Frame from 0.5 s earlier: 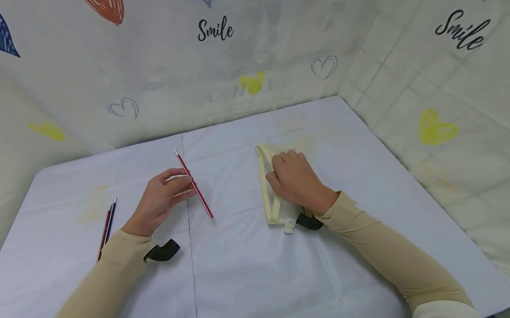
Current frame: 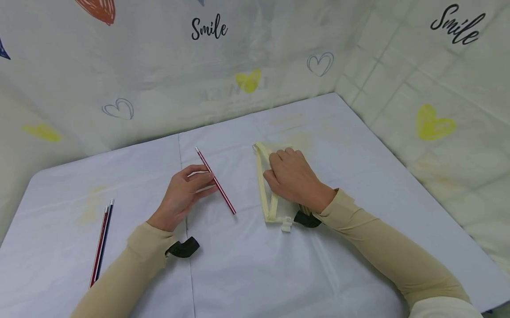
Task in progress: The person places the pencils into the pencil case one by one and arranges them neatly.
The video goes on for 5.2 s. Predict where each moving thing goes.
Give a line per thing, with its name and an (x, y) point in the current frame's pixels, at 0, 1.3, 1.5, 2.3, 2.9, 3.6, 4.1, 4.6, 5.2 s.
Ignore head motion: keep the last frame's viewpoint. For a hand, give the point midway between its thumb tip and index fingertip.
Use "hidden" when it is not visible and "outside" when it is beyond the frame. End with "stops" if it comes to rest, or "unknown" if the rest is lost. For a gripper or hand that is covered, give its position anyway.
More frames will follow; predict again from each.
red striped pencil: (216, 181) (257, 180) (260, 182) hidden hidden hidden hidden hidden hidden
left hand: (217, 174) (262, 175) (266, 175) (270, 175) (228, 172) (164, 184) (123, 203) (109, 213) (105, 219)

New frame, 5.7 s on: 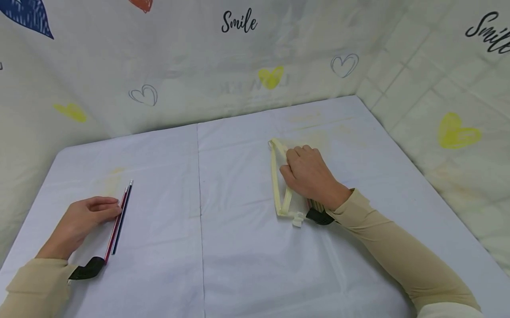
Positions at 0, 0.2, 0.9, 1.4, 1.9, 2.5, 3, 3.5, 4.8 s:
red striped pencil: (116, 227) (116, 228) (117, 228) (117, 228) (111, 221) (131, 206) (167, 193) (202, 185) (266, 170)
left hand: (127, 206) (126, 206) (127, 209) (127, 209) (121, 202) (140, 186) (174, 175) (206, 168) (263, 157)

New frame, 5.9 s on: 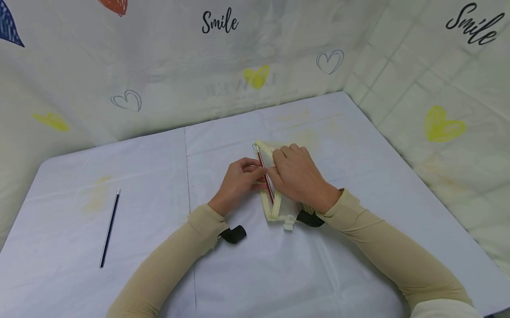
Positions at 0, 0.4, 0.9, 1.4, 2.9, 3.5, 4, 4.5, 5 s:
dark blue striped pencil: (110, 229) (110, 229) (110, 229) (110, 229) (99, 228) (98, 228) (104, 223) (121, 219) (152, 210)
left hand: (272, 168) (271, 168) (232, 166) (185, 167) (118, 206) (114, 209) (120, 205) (135, 202) (160, 193)

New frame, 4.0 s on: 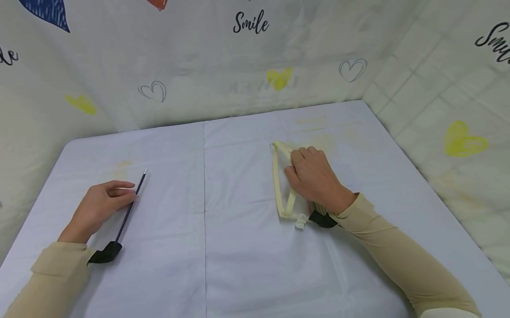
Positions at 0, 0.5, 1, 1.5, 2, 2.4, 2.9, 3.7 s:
dark blue striped pencil: (131, 207) (147, 204) (178, 197) (210, 186) (235, 171) (257, 166) (275, 171) hidden
left hand: (142, 191) (156, 190) (181, 183) (208, 173) (229, 161) (249, 158) (268, 161) unknown

